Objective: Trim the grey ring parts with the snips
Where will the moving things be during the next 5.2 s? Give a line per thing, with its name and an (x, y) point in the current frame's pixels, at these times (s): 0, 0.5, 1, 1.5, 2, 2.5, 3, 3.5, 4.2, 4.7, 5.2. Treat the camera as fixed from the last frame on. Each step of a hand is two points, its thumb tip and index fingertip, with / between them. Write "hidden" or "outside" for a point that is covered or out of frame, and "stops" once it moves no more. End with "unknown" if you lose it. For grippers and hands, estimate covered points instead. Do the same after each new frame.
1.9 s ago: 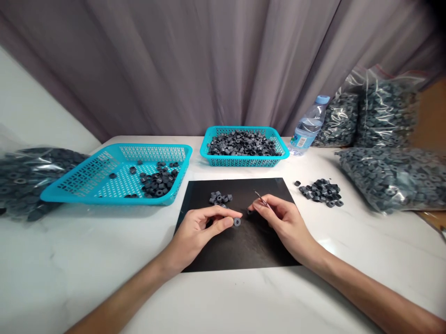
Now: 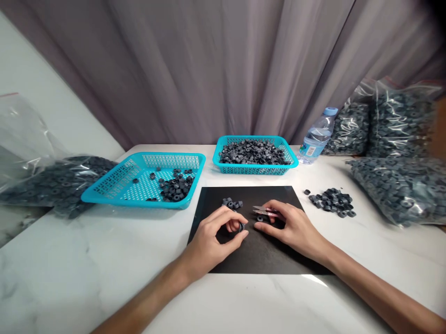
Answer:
pink-handled snips: (268, 212) (267, 214) (267, 215) (276, 210) (273, 214) (271, 214) (272, 226) (273, 225) (274, 226) (271, 229) (269, 215)
grey ring part: (241, 227) (243, 230) (240, 228) (247, 231) (241, 224) (241, 224) (250, 231) (250, 227) (250, 229) (249, 228) (242, 223)
left hand: (244, 231)/(248, 226) (244, 232)/(250, 226) (248, 232)/(248, 228) (253, 240)/(255, 233) (214, 206)/(221, 201) (213, 202)/(211, 193) (251, 236)/(252, 227) (249, 237)/(254, 225) (249, 238)/(255, 226) (251, 234)/(256, 226) (242, 228)/(252, 216)
right hand: (255, 222)/(261, 216) (260, 222)/(260, 218) (261, 219)/(261, 219) (264, 210)/(269, 222) (261, 212)/(263, 222) (260, 214)/(268, 225) (254, 222)/(265, 245) (256, 227)/(261, 241) (256, 232)/(256, 231) (254, 229)/(256, 234) (258, 216)/(261, 230)

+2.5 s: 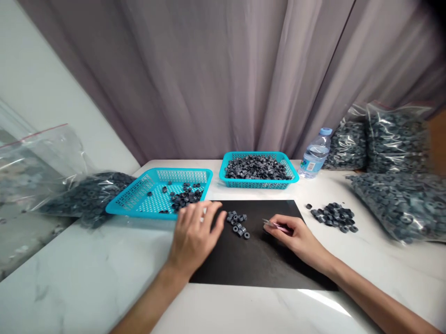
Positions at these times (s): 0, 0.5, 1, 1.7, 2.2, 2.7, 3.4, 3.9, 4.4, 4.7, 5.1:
pink-handled snips: (277, 226) (277, 239) (278, 237) (279, 239) (276, 241) (274, 228) (263, 238) (263, 240) (262, 242) (263, 240) (270, 231)
grey ring part: (247, 236) (257, 242) (256, 239) (257, 241) (256, 239) (249, 235) (240, 228) (244, 229) stops
left hand: (223, 213)/(221, 206) (258, 247)/(258, 239) (255, 248)/(260, 237) (255, 249)/(261, 237) (257, 245)/(261, 238) (249, 240)/(258, 228) (239, 230)/(244, 221) (190, 198)/(191, 194) (189, 201)/(190, 205) (191, 198)/(189, 203) (233, 223)/(232, 217)
right hand: (266, 227)/(274, 238) (260, 234)/(271, 257) (262, 238)/(267, 252) (262, 243)/(262, 243) (260, 240)/(262, 245) (264, 228)/(267, 242) (258, 238)/(247, 238) (257, 240)/(250, 246) (256, 240)/(251, 250) (257, 240)/(251, 250) (261, 233)/(249, 234)

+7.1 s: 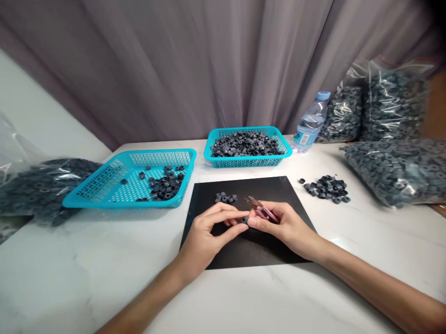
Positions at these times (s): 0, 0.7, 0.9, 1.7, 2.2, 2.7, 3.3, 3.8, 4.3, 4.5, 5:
pink-handled snips: (263, 209) (264, 209) (266, 204) (261, 201) (256, 204) (256, 207) (253, 208) (246, 200) (250, 201) (253, 197) (254, 200)
grey ring part: (246, 220) (245, 216) (242, 216) (231, 210) hidden hidden hidden hidden hidden hidden hidden
left hand: (245, 226)/(250, 214) (244, 220)/(246, 214) (243, 214)/(245, 218) (226, 201)/(234, 211) (118, 176)/(131, 170) (214, 208)/(219, 206) (228, 211)/(227, 189) (230, 216)/(230, 198) (231, 217)/(228, 193) (229, 214)/(226, 191) (231, 217)/(231, 208)
right hand: (248, 221)/(256, 228) (249, 220)/(254, 229) (250, 215)/(250, 215) (254, 207)/(248, 211) (250, 207)/(243, 215) (250, 208)/(243, 218) (248, 210)/(243, 220) (243, 206)/(231, 206) (246, 203)/(232, 201) (248, 201)/(235, 201) (253, 205)/(236, 206)

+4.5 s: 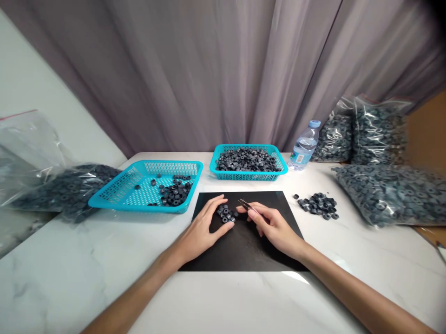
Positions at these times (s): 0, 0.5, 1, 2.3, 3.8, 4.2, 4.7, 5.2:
pink-handled snips: (252, 208) (253, 211) (258, 209) (261, 212) stops
grey ring part: (225, 219) (232, 217) (232, 217) (239, 226) (235, 220) (238, 224) (239, 226) (240, 228)
grey ring part: (236, 214) (242, 219) (248, 223) (249, 223) (252, 226) (254, 229) (252, 227) (251, 228)
left hand: (230, 222)/(229, 201) (232, 224)/(233, 216) (231, 213)/(236, 215) (245, 232)/(246, 224) (237, 216)/(237, 222) (239, 221)/(237, 228) stops
right hand: (248, 212)/(236, 211) (252, 215)/(237, 216) (256, 209)/(245, 221) (252, 221)/(250, 220) (253, 221)/(249, 223) (253, 223)/(253, 228) (254, 223)/(246, 223) (254, 225)/(247, 225)

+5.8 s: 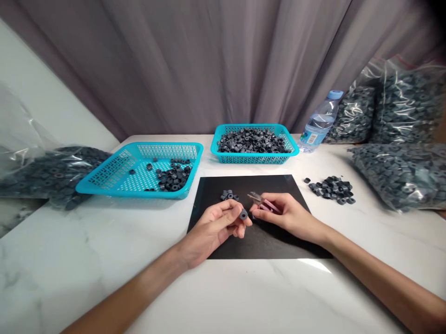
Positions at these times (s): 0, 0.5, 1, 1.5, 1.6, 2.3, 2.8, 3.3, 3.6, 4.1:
pink-handled snips: (265, 203) (267, 203) (258, 215) stops
grey ring part: (252, 214) (254, 207) (256, 199) stops
right hand: (253, 214)/(258, 217) (266, 208)/(254, 201) (261, 220)/(248, 204) (261, 219)/(249, 206) (261, 219)/(249, 206) (263, 218)/(251, 206) (261, 219)/(249, 204) stops

